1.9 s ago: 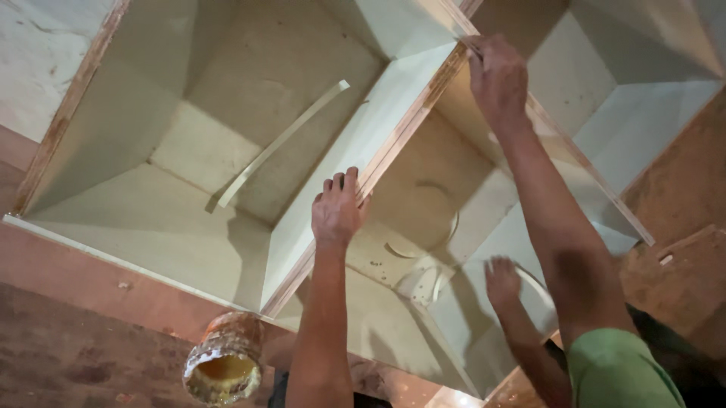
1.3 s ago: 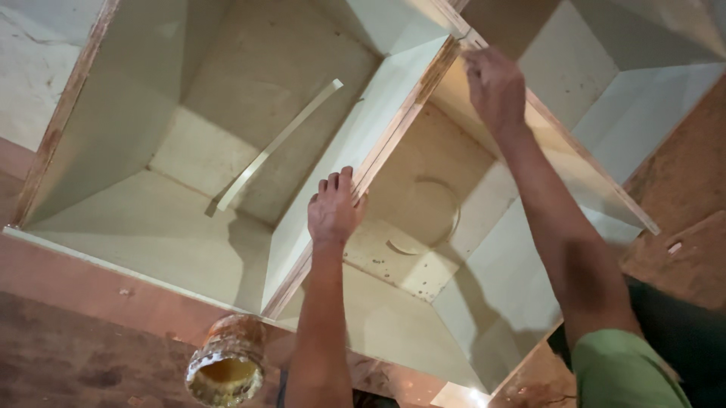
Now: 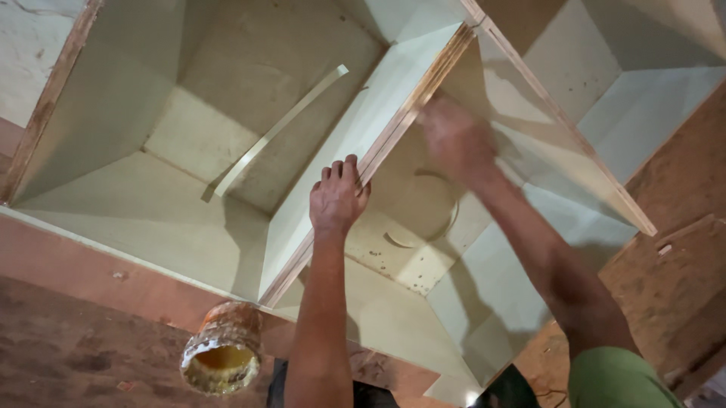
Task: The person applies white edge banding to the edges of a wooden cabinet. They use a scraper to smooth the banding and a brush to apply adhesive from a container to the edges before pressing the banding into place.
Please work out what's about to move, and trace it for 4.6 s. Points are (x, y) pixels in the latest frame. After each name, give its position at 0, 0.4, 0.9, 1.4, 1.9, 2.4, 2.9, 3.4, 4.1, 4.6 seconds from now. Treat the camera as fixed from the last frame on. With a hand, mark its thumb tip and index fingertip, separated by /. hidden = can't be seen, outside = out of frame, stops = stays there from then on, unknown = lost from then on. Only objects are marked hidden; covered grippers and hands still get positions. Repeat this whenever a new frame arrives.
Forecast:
small flat glue spreader: (421, 110) (416, 107) (449, 61) (433, 71) (416, 80) (390, 111) hidden hidden outside hidden
left hand: (368, 186)/(352, 160) (366, 186)/(350, 159) (365, 184)/(348, 158) (362, 182)/(345, 157) (360, 179)/(343, 154) (358, 177)/(340, 152) (357, 178)/(339, 152) (357, 172)/(339, 147) (365, 166)/(347, 140) (365, 164)/(348, 139)
right hand: (438, 101)/(432, 93) (432, 102)/(428, 96) (443, 94)/(436, 87) (423, 121)/(419, 119) (418, 103)/(417, 93) (404, 116)/(399, 108) (400, 136)/(394, 130) (394, 131)/(386, 124) outside (449, 73)/(444, 63)

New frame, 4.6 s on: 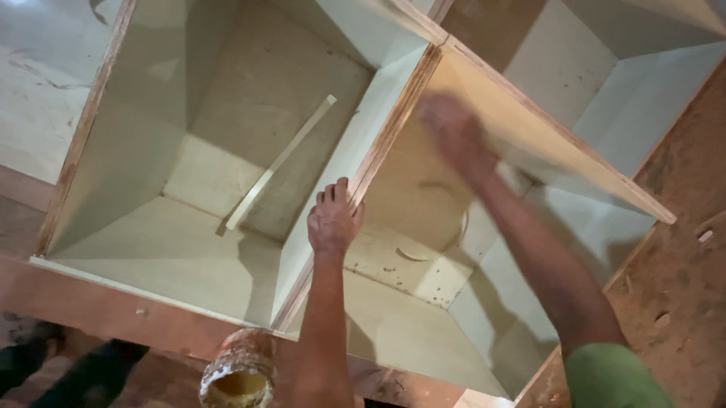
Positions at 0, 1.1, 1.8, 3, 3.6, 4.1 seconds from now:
small flat glue spreader: hidden (387, 263) outside (293, 336) (357, 150) (358, 139)
left hand: (361, 204)/(344, 182) (337, 194)/(303, 171) outside outside outside outside
right hand: (426, 119)/(421, 111) (390, 268)/(389, 259) outside (305, 326)/(301, 318) (367, 170)/(367, 153) (372, 170)/(361, 149)

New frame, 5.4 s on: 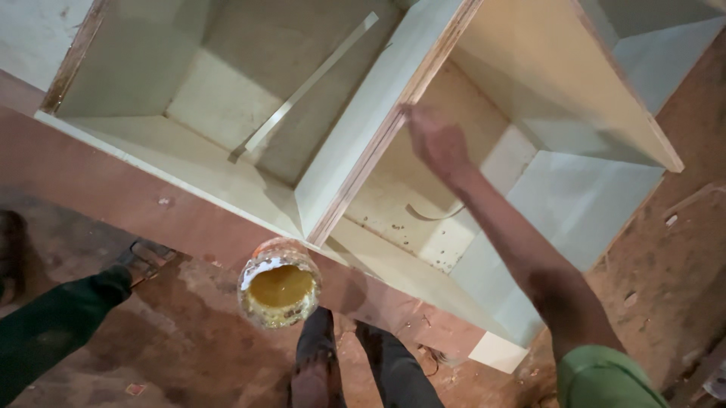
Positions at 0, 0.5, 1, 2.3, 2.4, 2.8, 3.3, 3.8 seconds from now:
small flat glue spreader: (405, 110) (462, 34) (445, 69) (382, 148) (388, 143) (399, 131) (412, 119) (423, 107)
left hand: (336, 360)/(325, 351) (336, 362)/(326, 352) (337, 365)/(327, 355) (331, 365)/(325, 362) (319, 369)/(310, 360) (263, 360)/(274, 328) (298, 378)/(290, 362) (317, 365)/(309, 355)
right hand: (416, 112)/(411, 104) (467, 52)/(460, 42) (446, 88)/(443, 79) (407, 143)/(392, 134) (407, 141)/(399, 137) (431, 118)/(429, 115) (420, 143)/(411, 131) (428, 117)/(435, 104)

